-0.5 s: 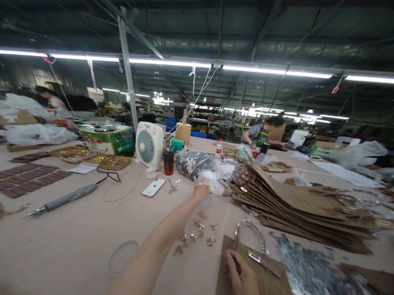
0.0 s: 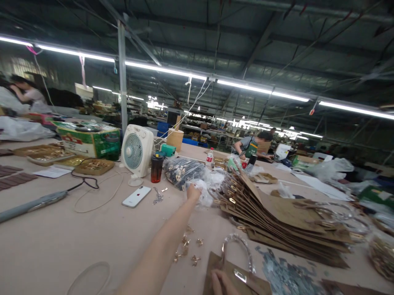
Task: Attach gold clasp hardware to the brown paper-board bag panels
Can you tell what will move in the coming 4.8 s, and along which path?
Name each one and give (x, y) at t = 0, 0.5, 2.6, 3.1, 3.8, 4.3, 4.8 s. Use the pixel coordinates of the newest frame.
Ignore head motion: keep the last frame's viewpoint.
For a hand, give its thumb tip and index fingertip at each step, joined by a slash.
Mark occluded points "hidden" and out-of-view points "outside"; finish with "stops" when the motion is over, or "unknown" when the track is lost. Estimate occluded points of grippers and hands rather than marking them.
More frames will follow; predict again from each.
crumpled white wrapping paper: hidden (198, 193) (221, 266) (217, 270) (218, 278) (223, 278) (229, 281)
white paper-wrapped packet: hidden hidden hidden (196, 192) (190, 211) (188, 232) (190, 276)
left hand: (203, 188)/(199, 186) (206, 202)/(204, 201) unknown

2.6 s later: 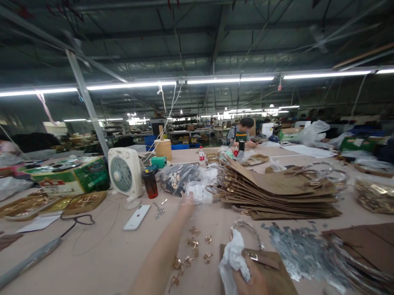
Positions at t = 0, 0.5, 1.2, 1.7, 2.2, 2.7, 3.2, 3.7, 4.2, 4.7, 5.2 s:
crumpled white wrapping paper: (233, 255) (230, 260) (231, 267) (236, 265) (242, 266) (239, 273) (244, 256) stops
white paper-wrapped packet: hidden (196, 194) (194, 214) (196, 234) (207, 275) (205, 281) (201, 287) stops
large clear plastic bag: hidden (198, 193) (200, 196) (200, 196) (200, 196) (200, 196) (200, 196) (199, 202) (193, 223) (192, 224) (185, 213)
right hand: (236, 269)/(236, 259) (238, 270)/(235, 246) (241, 271)/(235, 255) (241, 270)/(238, 257) (247, 275)/(248, 257) (236, 277)/(237, 252) (211, 273)/(211, 251) (205, 236)/(210, 225) (202, 234)/(208, 221) stops

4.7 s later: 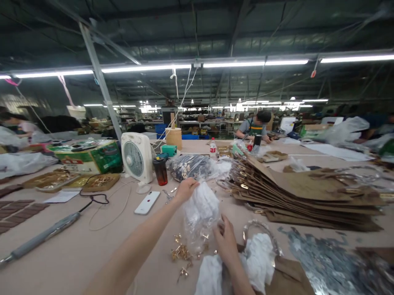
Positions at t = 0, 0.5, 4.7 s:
large clear plastic bag: (201, 215) (195, 204) outside
left hand: (199, 183)/(199, 188) (198, 170)/(199, 175) outside
right hand: (216, 227)/(222, 214) (215, 228)/(219, 215) outside

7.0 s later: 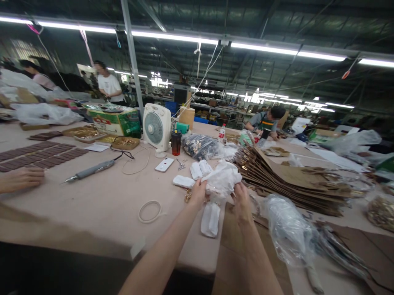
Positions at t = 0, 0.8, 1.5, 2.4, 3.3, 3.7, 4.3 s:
crumpled white wrapping paper: (222, 179) (220, 173) (222, 164) (184, 161) (174, 186) (176, 188) (178, 187)
small clear clasp pouch: (219, 193) (217, 192) (213, 183) (200, 192) (210, 184) (211, 176) (218, 167)
right hand: (235, 185)/(233, 180) (224, 186)/(224, 183) (222, 178)/(223, 178) (201, 198)/(203, 188) (214, 169)/(214, 170) (215, 168)/(214, 170) (223, 161)/(220, 162)

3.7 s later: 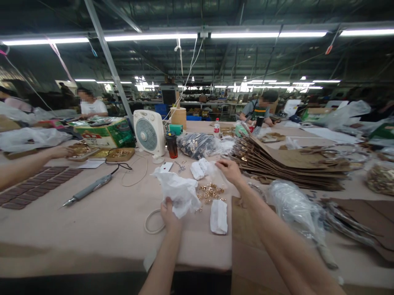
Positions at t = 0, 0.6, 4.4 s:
small clear clasp pouch: (212, 174) (217, 164) hidden
left hand: (169, 196)/(170, 197) (170, 196)/(171, 197) (260, 229)/(256, 211)
right hand: (215, 165)/(215, 167) (221, 157)/(219, 158) (292, 219)/(292, 207)

